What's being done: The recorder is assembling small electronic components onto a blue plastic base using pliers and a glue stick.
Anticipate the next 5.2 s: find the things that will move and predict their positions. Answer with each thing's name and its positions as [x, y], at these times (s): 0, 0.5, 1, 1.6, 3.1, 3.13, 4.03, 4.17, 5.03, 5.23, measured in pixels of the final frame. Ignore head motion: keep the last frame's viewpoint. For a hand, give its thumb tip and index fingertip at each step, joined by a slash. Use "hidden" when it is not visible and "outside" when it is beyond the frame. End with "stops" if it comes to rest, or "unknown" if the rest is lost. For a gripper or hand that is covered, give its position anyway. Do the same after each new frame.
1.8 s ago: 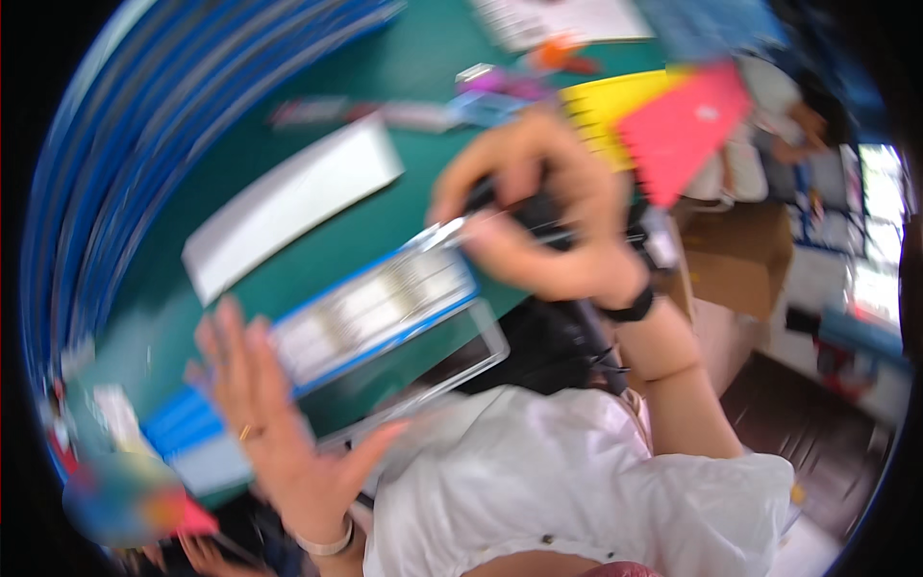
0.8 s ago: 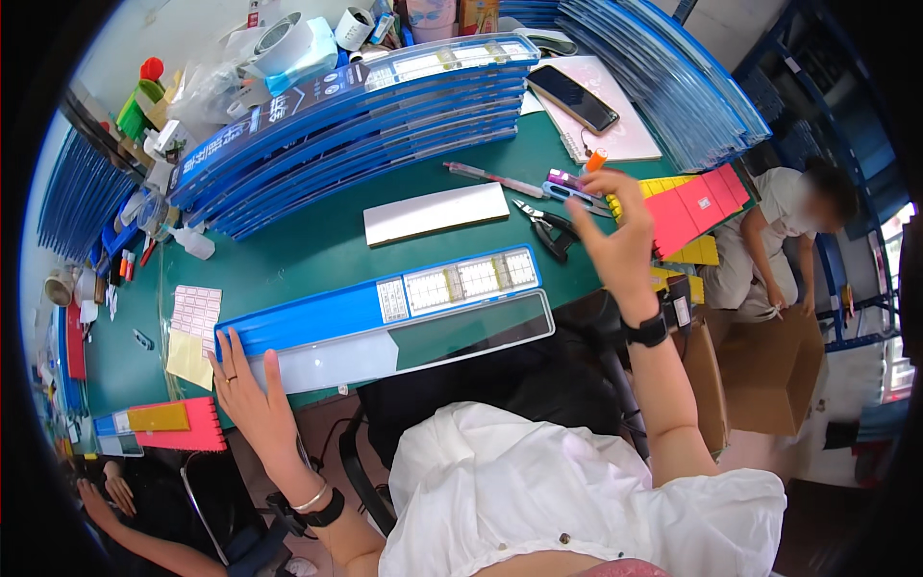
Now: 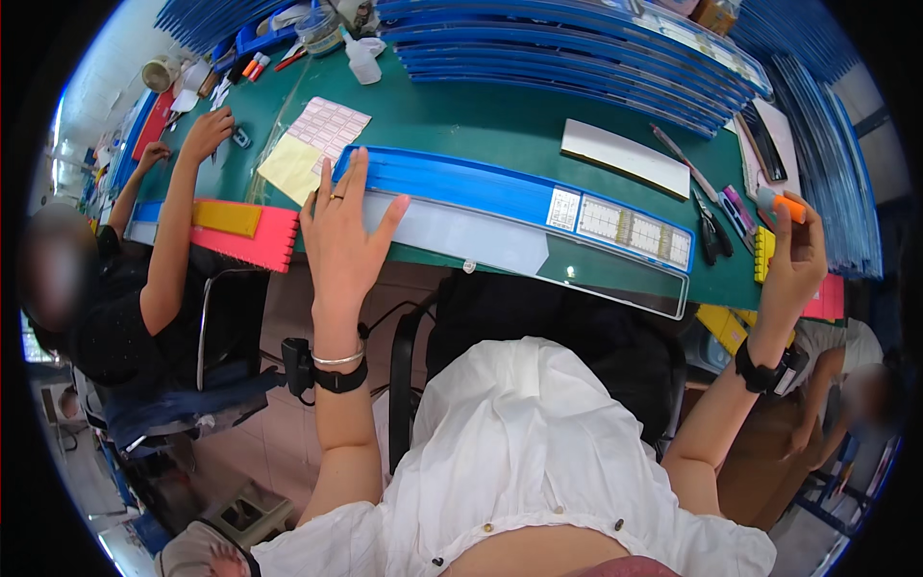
orange and grey stamp stick: [783, 206] [633, 312] [620, 317] [630, 320] [533, 328] [535, 329] [545, 335] [546, 335] [556, 325] [566, 327]
small grey cap: [764, 198] [595, 303] [562, 314] [575, 310] [519, 304] [520, 307] [527, 314] [530, 313] hidden hidden
left hand: [398, 197]/[358, 151] [593, 289]/[603, 309] [544, 269]/[573, 326] [569, 301]/[587, 322] [495, 286]/[529, 334] [498, 286]/[531, 334] [505, 290]/[543, 339] [509, 289]/[543, 338] [549, 293]/[557, 342] [554, 292]/[563, 341]
right hand: [781, 206]/[783, 194] [617, 323]/[635, 290] [619, 330]/[618, 296] [661, 319]/[629, 309] [670, 294]/[724, 220] [691, 280]/[747, 209] [657, 299]/[664, 292] [657, 300]/[663, 293] [668, 278]/[688, 231] [665, 279]/[660, 252]

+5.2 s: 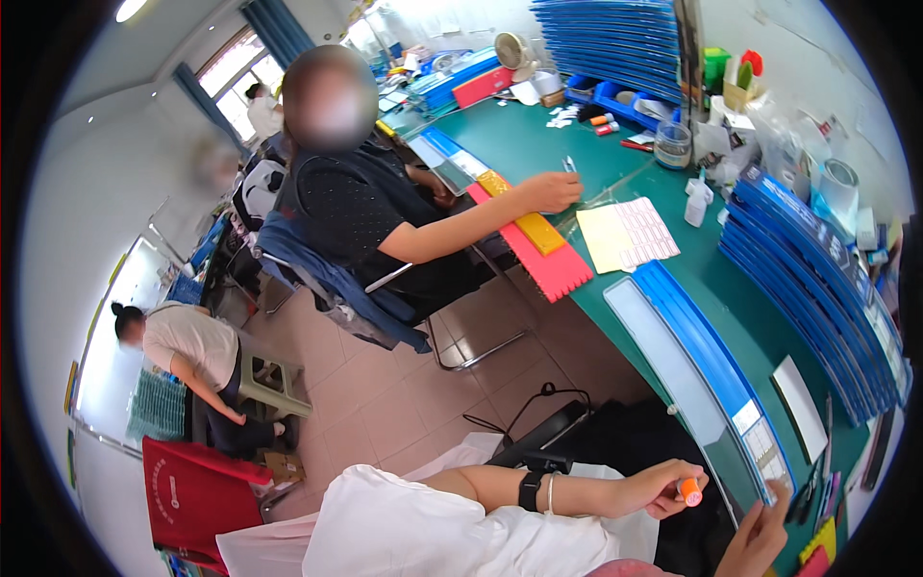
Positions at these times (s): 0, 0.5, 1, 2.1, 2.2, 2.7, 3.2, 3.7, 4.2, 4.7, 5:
orange and grey stamp stick: [689, 492] [694, 489] [709, 489] [703, 508] [698, 504] [719, 382] [725, 407] stops
small grey cap: hidden hidden hidden [692, 494] [690, 487] [703, 368] [708, 397] stops
left hand: [702, 464]/[676, 500] [704, 461]/[682, 497] [706, 453]/[699, 501] [697, 462]/[682, 511] [692, 452]/[677, 503] [687, 340]/[692, 381] [710, 392]/[705, 391] stops
right hand: [763, 504]/[774, 484] [752, 499]/[751, 498] [697, 513]/[722, 481] [701, 514]/[712, 493] [716, 520]/[736, 497] unknown

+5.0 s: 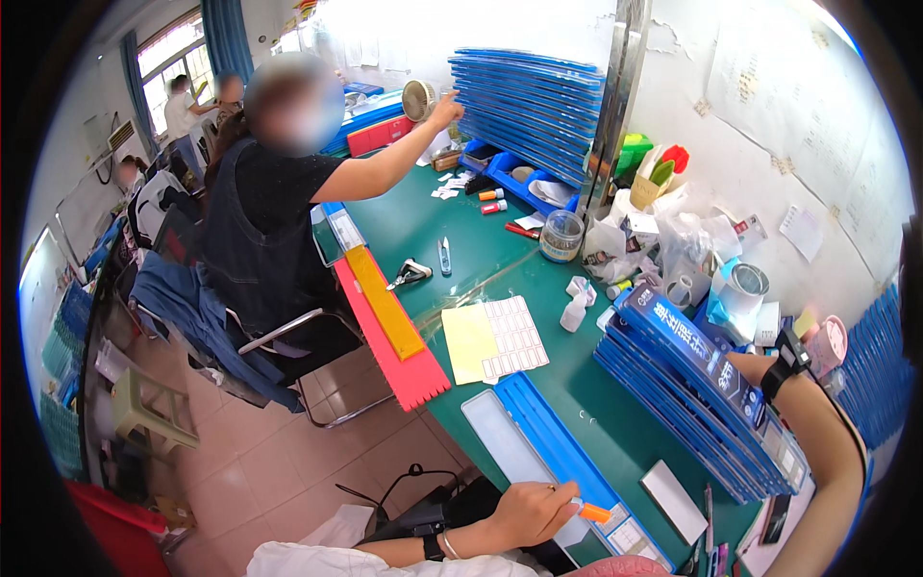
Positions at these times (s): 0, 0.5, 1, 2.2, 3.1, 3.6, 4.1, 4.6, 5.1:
orange and grey stamp stick: [593, 512] [595, 510] [592, 511] [583, 505] [558, 509] outside outside outside [674, 568]
small grey cap: [575, 505] [577, 503] [573, 504] [562, 496] [536, 501] [559, 562] outside stops
long blue case with clear lid: hidden hidden [736, 354] [822, 340] [650, 435] [660, 454] stops
left hand: [576, 504]/[570, 500] [577, 502]/[570, 498] [575, 501]/[569, 497] [569, 494]/[568, 490] [528, 498]/[549, 503] [566, 543]/outside [570, 564]/outside [560, 561]/outside [563, 560]/outside
right hand: [715, 356]/[710, 348] [722, 359]/[717, 351] [764, 370]/[761, 366] [860, 399]/[863, 400] [658, 477]/[664, 476] outside/[586, 576] outside outside/[678, 572] [671, 572]/[683, 562]

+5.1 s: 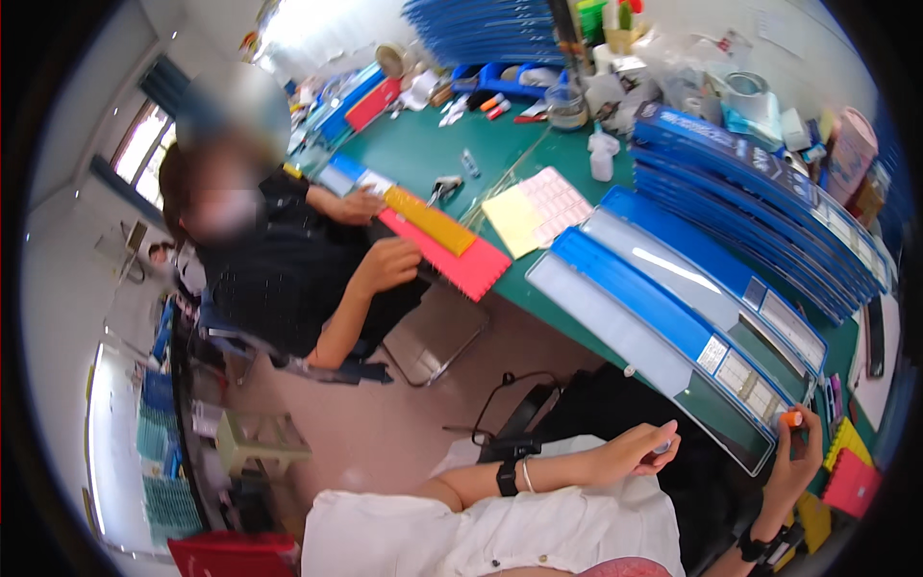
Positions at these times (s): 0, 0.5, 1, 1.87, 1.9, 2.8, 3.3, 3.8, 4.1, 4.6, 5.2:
orange and grey stamp stick: [790, 418] [793, 420] [798, 430] [787, 422] [787, 422] [734, 487] [707, 471] [854, 343] stops
small grey cap: [662, 447] [663, 449] [665, 455] [658, 444] [659, 444] [692, 451] [692, 454] [799, 385] [838, 348] stops
long blue case with clear lid and hooks: [688, 330] [688, 330] [688, 330] [688, 330] [688, 330] [688, 330] [688, 330] [686, 343] [684, 361] [682, 370] [675, 369]
left hand: [673, 421]/[648, 465] [675, 423]/[652, 467] [679, 428]/[653, 470] [662, 420]/[643, 459] [663, 420]/[645, 460] [698, 397]/[739, 441] [679, 395]/[731, 437] [647, 396]/[652, 386] [656, 411]/[663, 403] [656, 399]/[672, 384] [647, 393]/[681, 390]
right hand: [788, 424]/[798, 408] [791, 425]/[801, 408] [795, 438]/[805, 424] [782, 432]/[799, 410] [782, 431]/[798, 409] [723, 490]/[756, 476] [700, 472]/[726, 455] [847, 344]/[862, 329] [863, 351]/[882, 330] [751, 470]/[770, 450] [690, 508]/[707, 501]

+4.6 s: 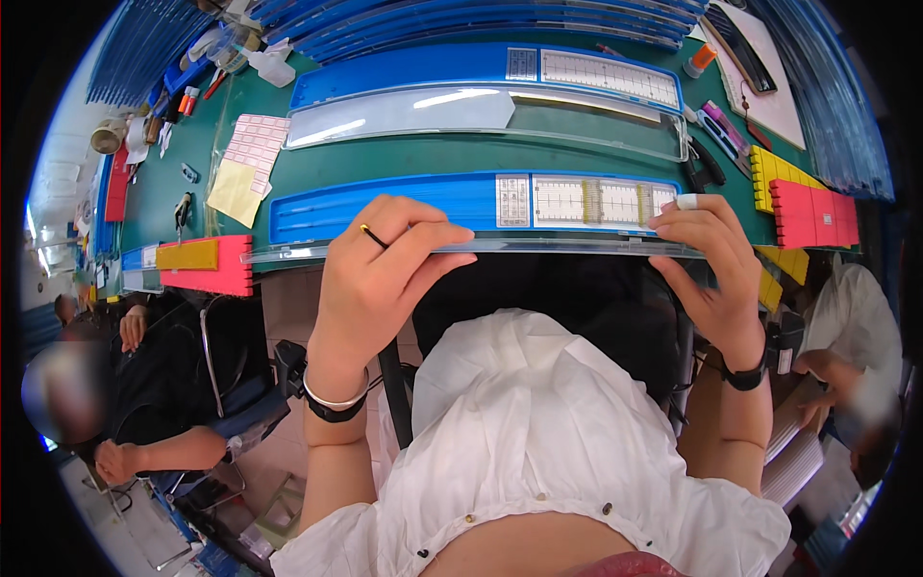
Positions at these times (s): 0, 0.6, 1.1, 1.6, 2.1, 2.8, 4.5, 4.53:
long blue case with clear lid and hooks: [480, 202] [476, 205] [457, 164] [447, 75] [464, 128] [495, 139] [512, 216] [511, 218]
left hand: [459, 260]/[457, 236] [453, 256]/[489, 227] [408, 223]/[446, 205] [328, 152]/[331, 107] [352, 197]/[364, 153] [351, 209]/[391, 185] [504, 253]/[555, 218] [506, 258]/[552, 218]
right hand: [657, 261]/[666, 230] [608, 343]/[621, 328] [648, 335]/[592, 293] [567, 407]/[533, 332] [577, 421]/[482, 322] [554, 398]/[477, 312] [707, 180]/[734, 136] [716, 178]/[747, 130]

